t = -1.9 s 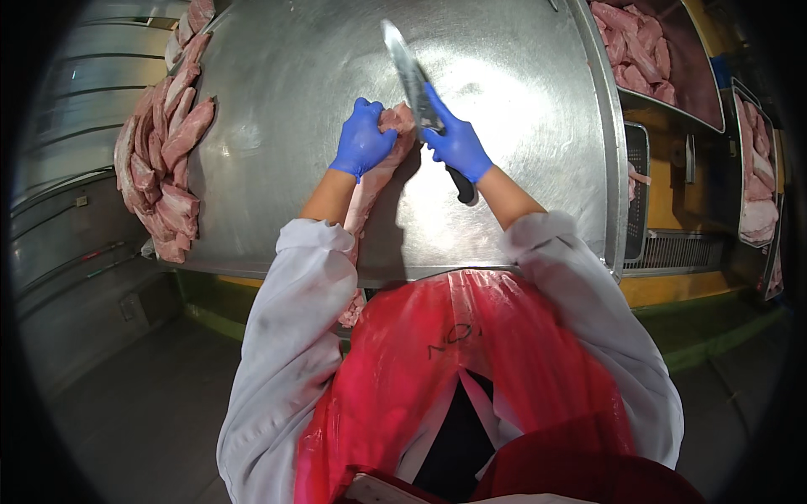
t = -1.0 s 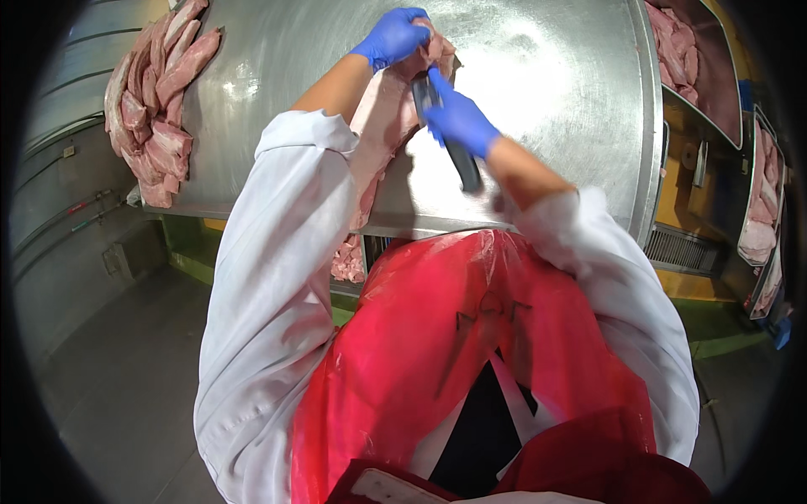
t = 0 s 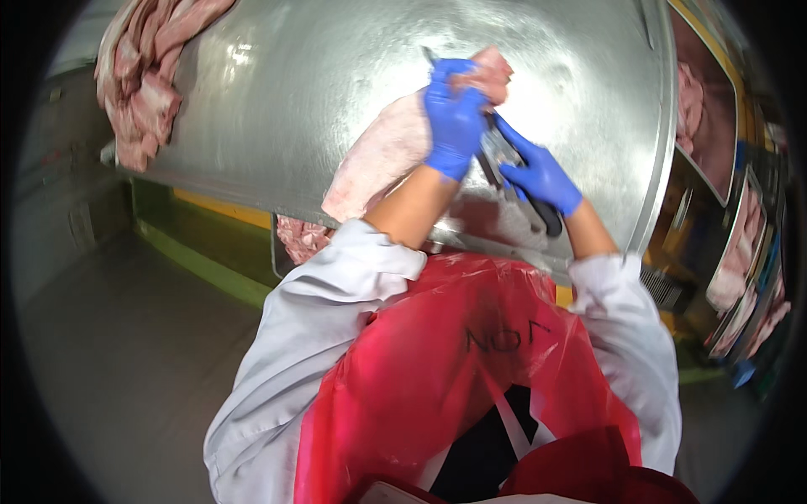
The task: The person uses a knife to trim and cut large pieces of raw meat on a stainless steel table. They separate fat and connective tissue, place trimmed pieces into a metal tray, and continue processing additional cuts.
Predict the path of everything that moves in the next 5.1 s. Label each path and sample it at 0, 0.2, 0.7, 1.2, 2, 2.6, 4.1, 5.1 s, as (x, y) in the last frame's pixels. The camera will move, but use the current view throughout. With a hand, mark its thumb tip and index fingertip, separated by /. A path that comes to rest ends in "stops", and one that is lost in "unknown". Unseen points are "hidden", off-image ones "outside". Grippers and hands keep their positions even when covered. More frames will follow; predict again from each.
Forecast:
large black-handled knife: (494, 154) (478, 86) (478, 161) (450, 126) (391, 175) (354, 183) (558, 215) (504, 197)
long fat-covered pork loin: (393, 145) (413, 138) (410, 149) (398, 153) (387, 153) (364, 145) (400, 106) (400, 106)
long strip of meat and fat: (479, 78) (515, 98) (502, 105) (482, 100) (429, 80) (393, 83) (532, 137) (562, 152)
left hand: (483, 90)/(482, 80) (531, 105)/(532, 93) (549, 120)/(540, 110) (546, 115)/(534, 106) (524, 32)/(506, 34) outside/(505, 1) (460, 183)/(452, 159) (267, 213)/(260, 214)
right hand: (501, 157)/(494, 115) (504, 164)/(503, 128) (496, 184)/(499, 151) (465, 157)/(469, 142) (421, 170)/(422, 137) (386, 190)/(390, 152) (567, 250)/(571, 204) (530, 187)/(498, 170)

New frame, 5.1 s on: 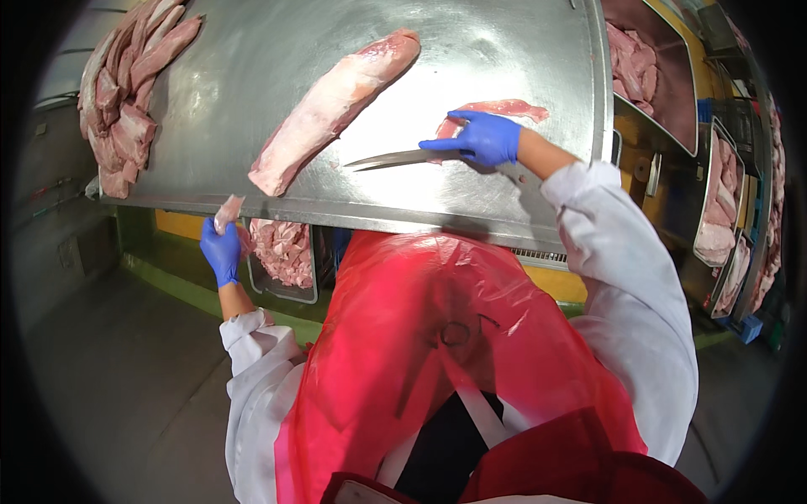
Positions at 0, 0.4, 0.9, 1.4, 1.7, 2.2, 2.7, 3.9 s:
large black-handled knife: (422, 156) (433, 151) (711, 140) (537, 123) (512, 109) (512, 109) (512, 109) (530, 72)
black-handled honing steel: outside outside outside outside outside outside (429, 180) (469, 158)
long strip of meat and fat: (485, 113) (518, 116) (675, 137) hidden hidden hidden hidden hidden
left hand: (230, 218)/(225, 220) (247, 274)/(232, 271) (244, 190)/(232, 175) (272, 169)/(264, 152) (275, 211)/(266, 195) (299, 200)/(291, 179) (360, 180)/(359, 170) (434, 193)/(418, 190)
right hand: (462, 154)/(426, 143) (484, 151)/(448, 132) (694, 142)/(718, 113) (521, 155)/(540, 125) (537, 58)/(555, 39) (554, 22)/(552, 25) (516, 188)/(534, 160) (522, 95)/(537, 66)

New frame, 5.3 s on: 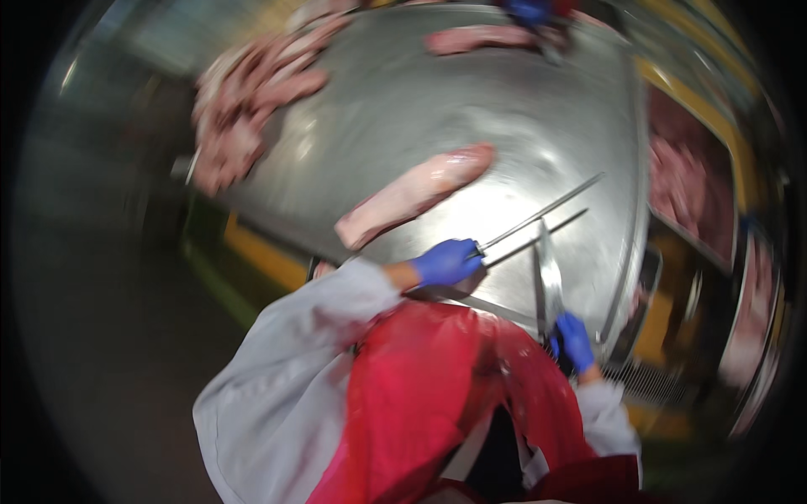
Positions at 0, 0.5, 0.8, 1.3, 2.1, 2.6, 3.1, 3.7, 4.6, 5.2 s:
large black-handled knife: (549, 283) (603, 270) (590, 271) (589, 261) (584, 257) stops
black-handled honing steel: (523, 224) (597, 153) stops
lean pink pork piece: hidden hidden hidden hidden hidden hidden hidden hidden (634, 188) (698, 196)
left hand: (482, 262)/(477, 257) (548, 222)/(545, 203) (446, 238)/(445, 217) (432, 237)/(435, 217) (603, 328)/(609, 295) (603, 317)/(604, 282) (610, 297)/(601, 275) (607, 318)/(603, 291) (619, 312)/(610, 292) (629, 277)/(615, 263)
right hand: (560, 311)/(553, 317) (604, 278)/(608, 278) (587, 278)/(606, 274) (572, 272)/(601, 269) (627, 420)/(632, 413) (668, 391)/(668, 385) (708, 264)/(707, 253) (653, 169)/(646, 154) (641, 195)/(641, 189) (709, 202)/(700, 196)

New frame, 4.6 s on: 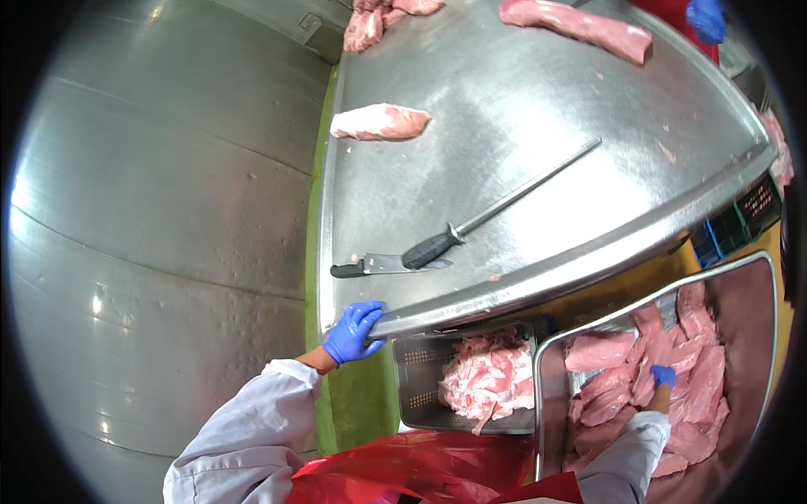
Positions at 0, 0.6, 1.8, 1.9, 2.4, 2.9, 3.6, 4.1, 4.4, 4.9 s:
large black-handled knife: (385, 265) (385, 265) (381, 265) (389, 264) (389, 305) (326, 302) (345, 202) (330, 222) (302, 258) (302, 273)
lean pink pork piece: (656, 353) (637, 449) (288, 308) (293, 302) (365, 217) (403, 210) (406, 208) (386, 205) stops
thin sliver of sinew: hidden hidden hidden hidden hidden hidden hidden (376, 211) (357, 206) (308, 174)
left hand: (378, 353)/(377, 324) (411, 349)/(411, 319) (282, 312)/(301, 302) (287, 305)/(308, 296) (357, 216)/(371, 219) (400, 194)/(407, 195) (398, 196)/(404, 199) (383, 189)/(386, 191) (364, 176)/(367, 177) (308, 167)/(310, 167)
right hand: (652, 369)/(662, 364) (623, 477)/(639, 456) (386, 281)/(396, 258) (394, 284)/(404, 255) (385, 342)/(401, 338) (329, 320)/(342, 324) (356, 229)/(376, 203) (342, 247)/(361, 226) (300, 297)/(317, 277) (305, 314)/(318, 289)

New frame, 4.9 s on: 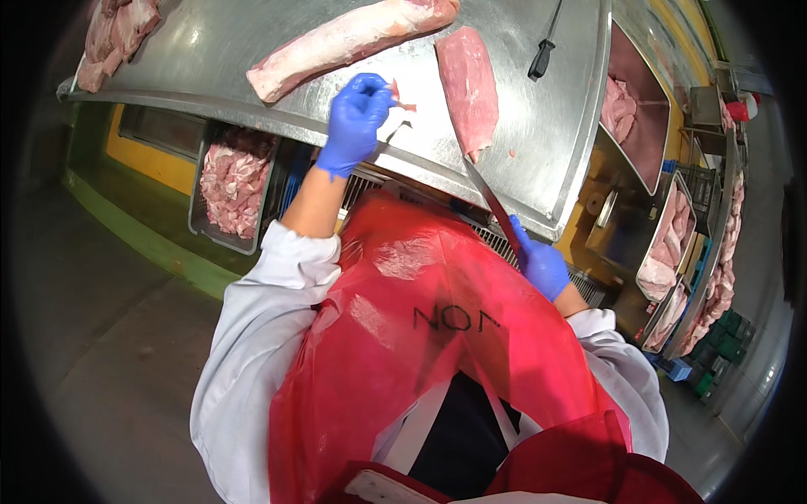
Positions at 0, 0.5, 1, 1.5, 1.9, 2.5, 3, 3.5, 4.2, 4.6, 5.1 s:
large black-handled knife: (502, 217) (538, 152) (548, 130) (548, 130) (558, 152) (563, 170) (589, 72) (645, 142) (611, 148) (625, 192) (555, 113)
black-handled honing steel: (552, 31) (552, 31) (552, 31) (552, 31) (552, 31) (530, 105) (521, 124) (556, 66) (580, 161) (562, 75) (579, 76)
lean pink pork piece: (468, 91) (468, 91) (457, 88) (622, 73) (615, 83) (615, 83) (615, 83) (615, 83) (615, 83) (615, 83) hidden
thin sliver of sinew: (400, 100) (179, 179) hidden hidden hidden hidden hidden hidden hidden hidden hidden
left hand: (385, 92)/(386, 91) (158, 177)/(159, 175) (238, 209)/(227, 201) (309, 84)/(303, 64) (431, 27)/(429, 13) (480, 128)/(467, 126) (476, 162)/(466, 161) (464, 135)/(451, 123) (498, 164)/(495, 152) (543, 111)/(543, 99) (410, 22)/(405, 12)
right hand: (523, 250)/(517, 210) (539, 163)/(556, 135) (459, 94)/(473, 54) (638, 108)/(630, 103) (533, 191)/(543, 169) (537, 208)/(543, 176) (551, 100)/(571, 77) (608, 166)/(605, 157) (569, 171)/(560, 177) (590, 211)/(582, 216) (537, 136)/(531, 140)

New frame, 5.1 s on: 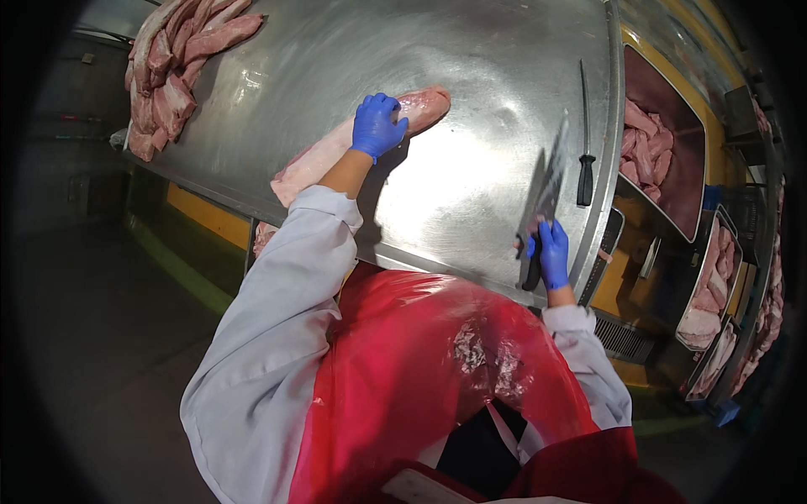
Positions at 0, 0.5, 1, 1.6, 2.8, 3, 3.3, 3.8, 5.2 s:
large black-handled knife: (545, 208) (460, 141) (413, 162) (386, 132) (340, 166) (359, 212) (352, 148) (326, 177) (335, 215)
long fat-covered pork loin: (357, 141) (361, 133) (358, 135) (371, 133) (355, 134) (350, 143) (351, 140) (334, 146) (331, 135)
pale strip of pork fat: hidden hidden hidden (380, 106) (330, 125) (281, 139) (309, 163) (299, 159) hidden
left hand: (406, 120)/(400, 109) (400, 125)/(397, 122) (389, 111)/(385, 114) (375, 102)/(375, 106) (322, 90)/(323, 87) (244, 123)/(245, 119) (293, 177)/(291, 152) (296, 132)/(298, 127) unknown
right hand: (541, 222)/(536, 226) (460, 157)/(457, 162) (421, 176)/(423, 140) (395, 149)/(389, 113) (347, 179)/(348, 146) (375, 225)/(372, 193) (360, 159)/(359, 125) (334, 179)/(330, 147) (356, 235)/(356, 206)

